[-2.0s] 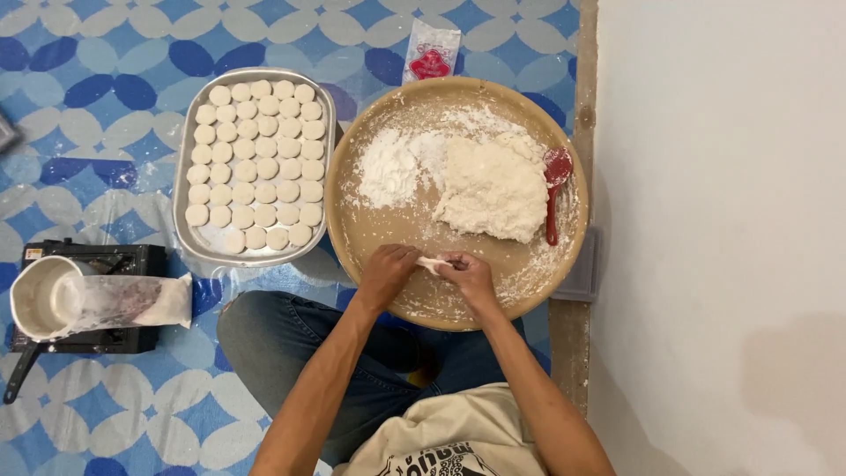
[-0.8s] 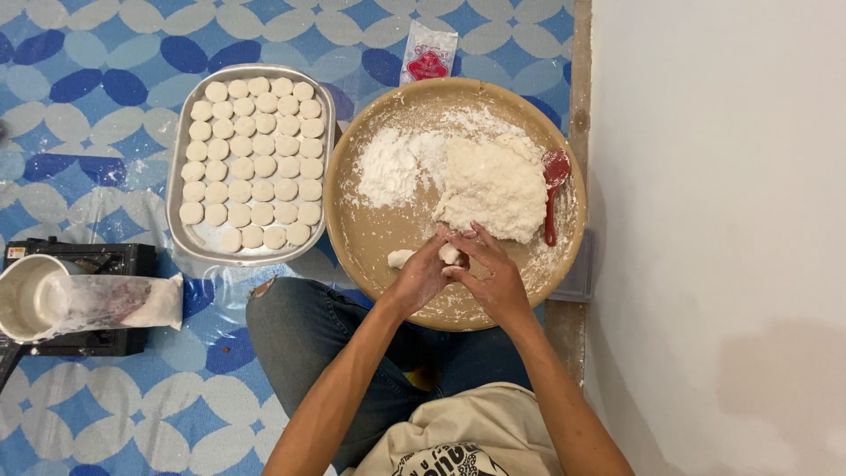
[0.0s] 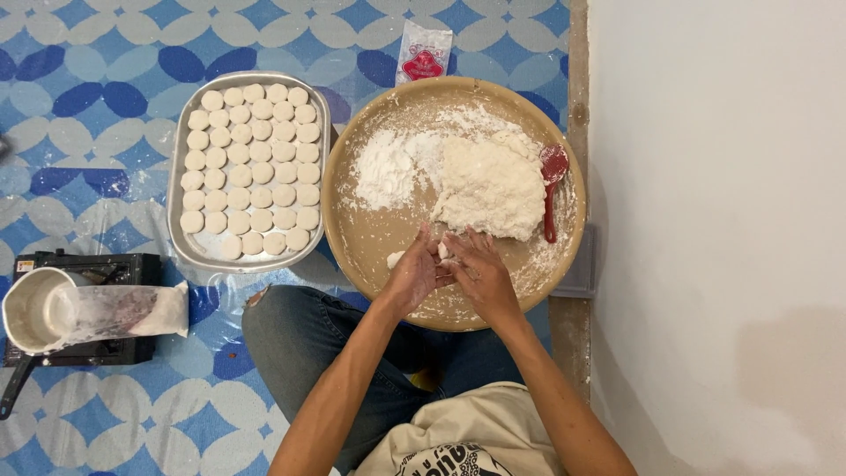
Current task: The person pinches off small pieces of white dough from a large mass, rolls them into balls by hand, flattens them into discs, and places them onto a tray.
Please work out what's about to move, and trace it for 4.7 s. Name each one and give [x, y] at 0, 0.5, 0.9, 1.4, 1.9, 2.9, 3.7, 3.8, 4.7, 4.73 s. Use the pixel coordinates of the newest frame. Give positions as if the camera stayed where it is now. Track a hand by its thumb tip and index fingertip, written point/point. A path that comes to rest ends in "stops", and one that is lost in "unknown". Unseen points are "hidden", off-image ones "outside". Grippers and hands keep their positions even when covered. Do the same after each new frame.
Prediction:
small white dough ball: [443, 250] [447, 254] [430, 252] [412, 252] [417, 251] [428, 251] hidden hidden [473, 238] [469, 235]
short log of white dough: [395, 259] [395, 259] [405, 259] [415, 259] [423, 259] hidden [391, 262] stops
left hand: [423, 228]/[455, 244] [440, 231]/[450, 229] [430, 227]/[443, 225] [422, 257]/[422, 235] [419, 264]/[422, 257] [425, 220]/[443, 215] [469, 246]/[483, 216] [450, 239]/[467, 215] [417, 215]/[462, 208] [414, 213]/[465, 209]
right hand: [448, 267]/[441, 243] [441, 265]/[444, 237] [440, 264]/[452, 225] [429, 271]/[426, 255] [428, 263]/[429, 255] [449, 268]/[464, 217] [473, 219]/[457, 170] [440, 220]/[437, 171] [461, 251]/[471, 217] [453, 256]/[465, 219]

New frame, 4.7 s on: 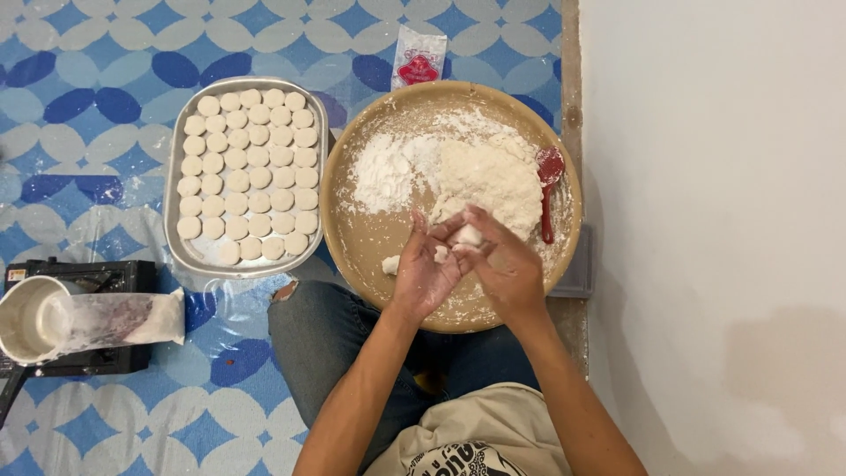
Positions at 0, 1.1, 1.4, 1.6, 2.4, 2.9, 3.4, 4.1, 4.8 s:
left hand: [413, 216]/[463, 210] [402, 222]/[470, 218] [370, 212]/[444, 189] [398, 228]/[464, 213] [375, 199]/[458, 185] [388, 216]/[468, 198] [366, 225]/[424, 209] [399, 226]/[443, 200] [392, 217]/[468, 206]
right hand: [453, 258]/[464, 220] [471, 219]/[449, 163] [437, 246]/[416, 192] [483, 190]/[471, 141] [434, 229]/[420, 161] [423, 222]/[425, 148] [412, 300]/[395, 234] [440, 206]/[447, 145] [421, 216]/[441, 157]

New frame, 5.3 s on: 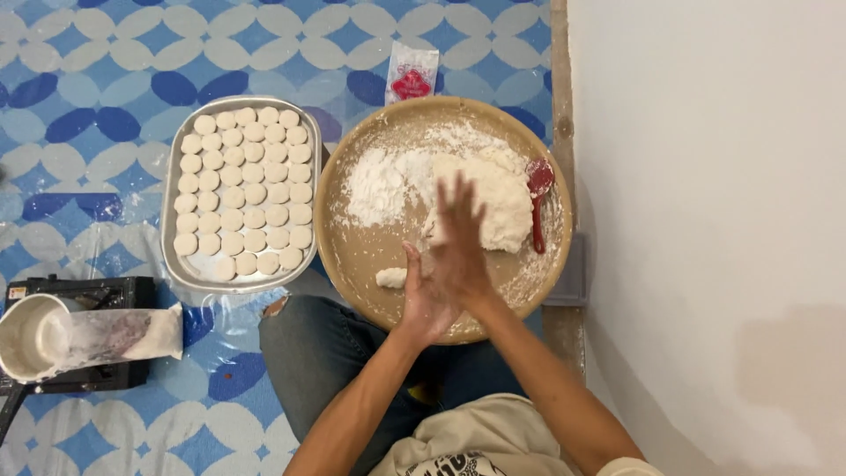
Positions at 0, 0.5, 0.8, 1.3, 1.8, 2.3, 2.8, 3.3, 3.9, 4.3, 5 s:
small white dough ball: hidden [470, 262] [481, 260] [443, 265] [457, 252] [460, 261] [464, 270] [459, 256] [461, 253] [463, 251] [454, 246]
left hand: [396, 247]/[447, 220] [433, 249]/[480, 251] [460, 252]/[464, 237] [428, 232]/[455, 268] [442, 245]/[453, 231] [367, 236]/[444, 216] [391, 247]/[460, 236] [449, 251]/[453, 230] [386, 230]/[458, 225] [390, 231]/[459, 224] [375, 236]/[448, 220]
right hand: [437, 246]/[446, 181] [477, 210]/[481, 163] [511, 199]/[487, 165] [502, 217]/[468, 194] [476, 201]/[444, 179] [428, 279]/[426, 209] [451, 244]/[461, 194] [475, 247]/[476, 210] [464, 280]/[462, 274] [460, 272]/[460, 273] [459, 265]/[456, 272]

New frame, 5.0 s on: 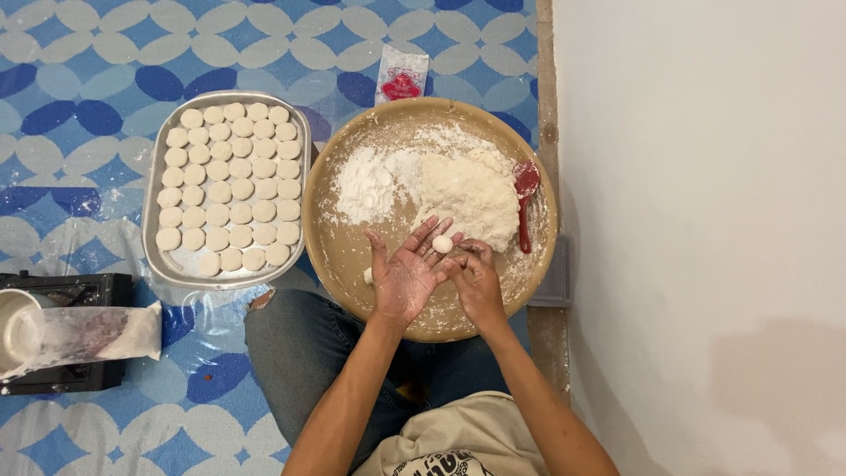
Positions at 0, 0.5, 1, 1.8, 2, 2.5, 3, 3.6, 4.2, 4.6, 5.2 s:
small white dough ball: [443, 243] [442, 253] [434, 250] [434, 251] [436, 252] [432, 255] [425, 241] stops
left hand: [364, 232]/[437, 218] [431, 239]/[451, 241] [424, 244]/[436, 237] [426, 245]/[436, 236] [427, 247]/[433, 232] [407, 236]/[438, 232] [386, 229]/[433, 218] [385, 228]/[434, 217] [390, 229]/[437, 218] [395, 229]/[439, 219] [389, 228]/[430, 218]
right hand: [447, 263]/[444, 271] [461, 241]/[460, 259] [443, 252]/[438, 248] [442, 248]/[439, 245] [447, 241]/[437, 241] [431, 264]/[436, 261] [426, 269]/[416, 266] [421, 258]/[414, 264] [426, 255]/[418, 259] [419, 256]/[413, 264] [420, 269]/[419, 268]

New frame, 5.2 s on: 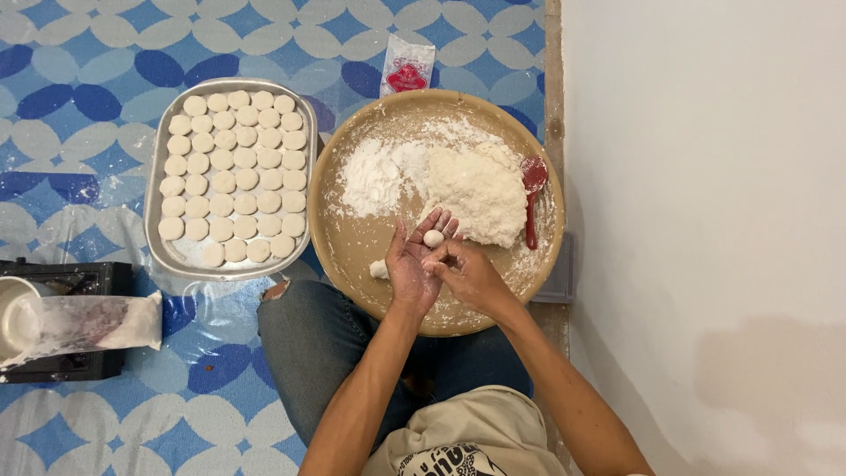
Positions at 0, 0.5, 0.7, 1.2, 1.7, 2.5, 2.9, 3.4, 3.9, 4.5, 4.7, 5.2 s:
left hand: [397, 222]/[438, 212] [388, 220]/[433, 208] [395, 221]/[438, 210] [396, 220]/[438, 209] [399, 224]/[439, 214] [401, 227]/[442, 216] [402, 227]/[446, 216] [402, 226]/[450, 217] [415, 228]/[450, 220] [416, 237]/[444, 224] [418, 236]/[462, 225] [392, 224]/[462, 212]
right hand: [427, 263]/[427, 262] [425, 256]/[421, 261] [425, 257]/[424, 265] [428, 263]/[429, 263] [438, 266]/[426, 264] [432, 262]/[423, 264] [418, 262]/[430, 272] [440, 273]/[425, 267] [430, 269]/[427, 265] [396, 280]/[399, 226] [427, 225]/[441, 173] [410, 263]/[411, 212]

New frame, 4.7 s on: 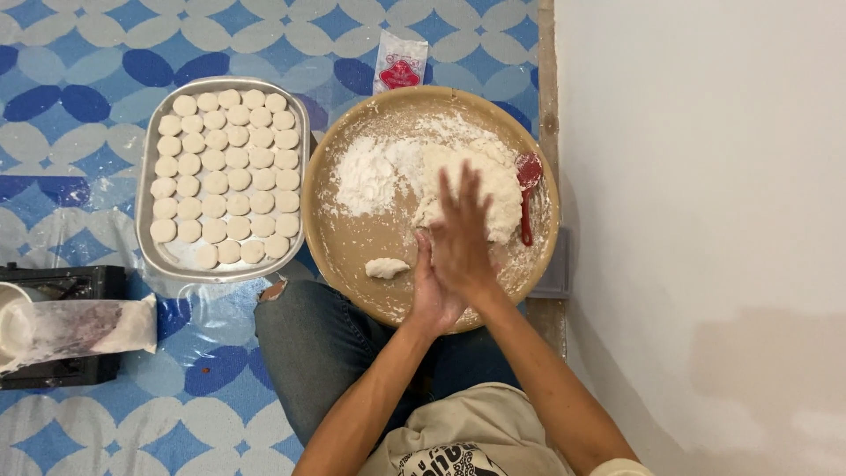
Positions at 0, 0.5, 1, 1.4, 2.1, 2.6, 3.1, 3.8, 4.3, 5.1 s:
small white dough ball: hidden hidden [436, 243] [429, 256] [415, 281] [427, 273] [439, 265] stops
left hand: [414, 238]/[458, 226] [389, 226]/[459, 213] [428, 229]/[443, 216] [398, 221]/[451, 212] [375, 227]/[439, 206] [439, 236]/[450, 230] [475, 259]/[473, 256] [469, 255]/[470, 256] [477, 272]/[476, 268] [467, 274]/[469, 270]
right hand: [423, 226]/[436, 174] [407, 265]/[407, 213] [467, 225]/[466, 186] [426, 304]/[417, 268] [406, 312]/[412, 254] [488, 243]/[479, 209] [519, 238]/[498, 204] [486, 301]/[485, 244] [520, 260]/[509, 212] [509, 235]/[483, 212]

